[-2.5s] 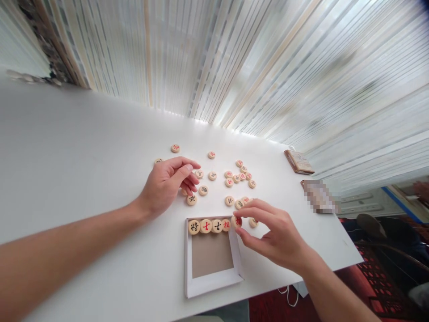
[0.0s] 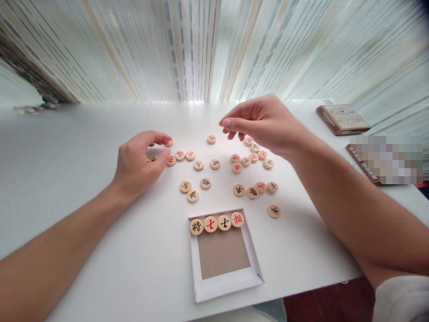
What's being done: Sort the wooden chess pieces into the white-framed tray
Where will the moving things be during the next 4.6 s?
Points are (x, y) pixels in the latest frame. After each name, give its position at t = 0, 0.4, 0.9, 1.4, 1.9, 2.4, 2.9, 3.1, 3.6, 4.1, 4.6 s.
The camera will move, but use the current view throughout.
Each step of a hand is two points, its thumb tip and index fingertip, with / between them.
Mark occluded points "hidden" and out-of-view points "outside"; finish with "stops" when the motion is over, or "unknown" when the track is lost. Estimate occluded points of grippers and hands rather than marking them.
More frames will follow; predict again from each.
left hand: (168, 149)/(174, 144) (169, 150)/(175, 146) (165, 150)/(170, 146) (149, 146)/(153, 135) (152, 144)/(156, 137) (172, 155)/(176, 155) stops
right hand: (218, 127)/(222, 131) (217, 129)/(221, 133) (221, 127)/(221, 133) (223, 124)/(223, 130) (224, 126)/(223, 131) (224, 130)/(225, 136) (224, 131)/(224, 138) (223, 133)/(224, 139) (221, 136)/(222, 141) stops

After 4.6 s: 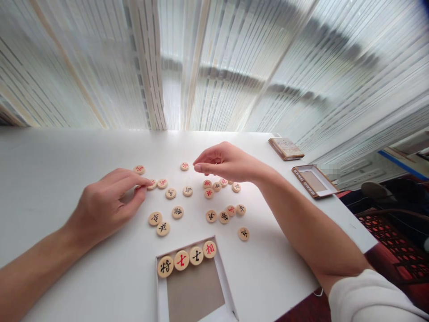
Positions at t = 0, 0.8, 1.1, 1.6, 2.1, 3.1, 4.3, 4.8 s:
wooden chess piece with black 象: (177, 212) (177, 212) (177, 212) (177, 212) (177, 212) (179, 212) (163, 196) (164, 200)
left hand: (142, 187)/(150, 186) (141, 189)/(149, 188) (141, 188)/(151, 189) (142, 189)/(151, 188) (151, 207)/(162, 208) (141, 193)/(150, 192) (165, 198)/(165, 201) (165, 195)/(166, 205)
right hand: (192, 169)/(194, 172) (206, 158)/(208, 161) (218, 155)/(219, 158) (196, 177)/(199, 179) (183, 195)/(184, 193) (179, 221)/(179, 218) (152, 207)/(154, 193) (163, 203)/(158, 194)

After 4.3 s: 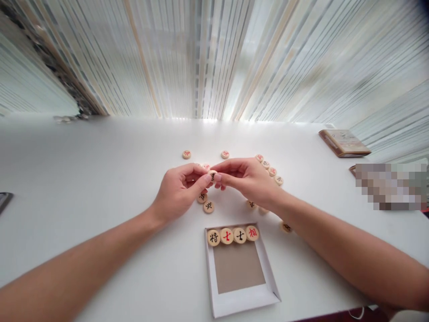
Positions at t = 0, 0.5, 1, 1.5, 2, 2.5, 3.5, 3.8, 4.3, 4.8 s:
left hand: (215, 177)/(213, 181) (214, 176)/(214, 184) (214, 180)/(218, 178) (212, 182)/(217, 178) (216, 186)/(219, 177) (213, 177)/(216, 172) (215, 181)/(217, 171) (216, 181)/(218, 179) (214, 179)/(218, 176) (216, 185)/(217, 175)
right hand: (209, 183)/(205, 172) (213, 182)/(206, 174) (212, 181)/(209, 171) (208, 191)/(209, 173) (207, 184)/(208, 175) (216, 182)/(210, 169) (215, 186)/(210, 170) (217, 182)/(211, 179) (215, 183)/(211, 172) (214, 186)/(214, 174)

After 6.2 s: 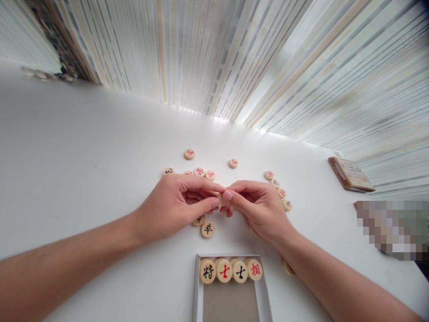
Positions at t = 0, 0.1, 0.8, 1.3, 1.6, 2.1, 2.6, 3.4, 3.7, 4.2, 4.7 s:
wooden chess piece with black 象: (223, 199) (223, 198) (223, 199) (221, 196) (221, 194) (219, 195) (228, 187) outside (206, 312) (206, 302) (206, 296)
left hand: (223, 201)/(235, 194) (224, 200)/(232, 191) (226, 203)/(233, 198) (222, 196)/(224, 191) (221, 193)/(223, 187) (223, 197)/(219, 181) (217, 185)/(217, 179) (214, 242)/(217, 252) (212, 240)/(213, 254) (213, 242)/(212, 259) (212, 244)/(211, 260)
right hand: (219, 199)/(220, 199) (220, 198)/(218, 194) (217, 210)/(220, 200) (221, 199)/(216, 194) (219, 205)/(219, 188) (221, 203)/(211, 192) (227, 195)/(221, 180) outside outside outside/(208, 321) (218, 321)/(210, 313)

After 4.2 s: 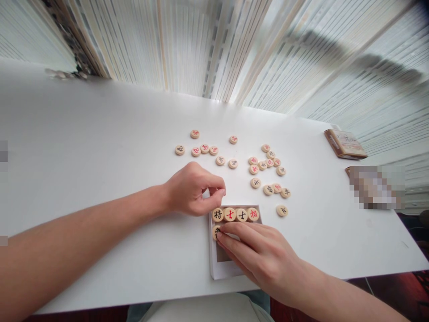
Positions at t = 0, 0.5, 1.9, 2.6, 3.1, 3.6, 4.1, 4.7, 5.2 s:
wooden chess piece with red character: (277, 188) (277, 188) (277, 188) (277, 188) (277, 188) (277, 188) (277, 188) (281, 198) (285, 206)
left hand: (219, 191)/(219, 203) (218, 193)/(218, 205) (203, 149)/(207, 155) (174, 120)/(180, 126) (187, 134)/(188, 143) (194, 137)/(193, 146) (198, 142)/(196, 151) (198, 146)/(196, 153) unknown
right hand: (226, 243)/(219, 242) (226, 238)/(220, 239) (239, 149)/(238, 154) (275, 120)/(272, 126) (277, 137)/(275, 143) (271, 145)/(274, 153) (264, 147)/(263, 151) (274, 191)/(272, 185) (271, 192)/(273, 190)

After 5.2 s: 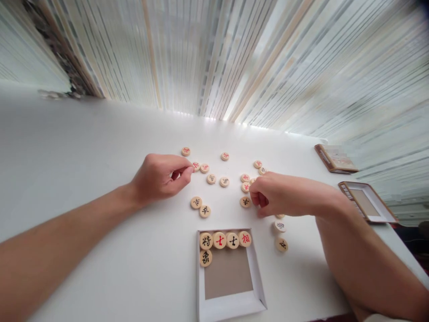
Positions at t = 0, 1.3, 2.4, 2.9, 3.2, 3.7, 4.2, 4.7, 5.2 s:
wooden chess piece with black 象: hidden (232, 172) (216, 171) (217, 171) (217, 169) (217, 165) (221, 172) (216, 169) (218, 172)
right hand: (264, 211)/(265, 208) (234, 178)/(236, 168) (215, 172)/(218, 172) (213, 176)/(219, 170) (214, 173)/(218, 169) (216, 171)/(213, 159) (213, 176)/(217, 170) (216, 170)/(212, 159) (209, 182)/(214, 171)

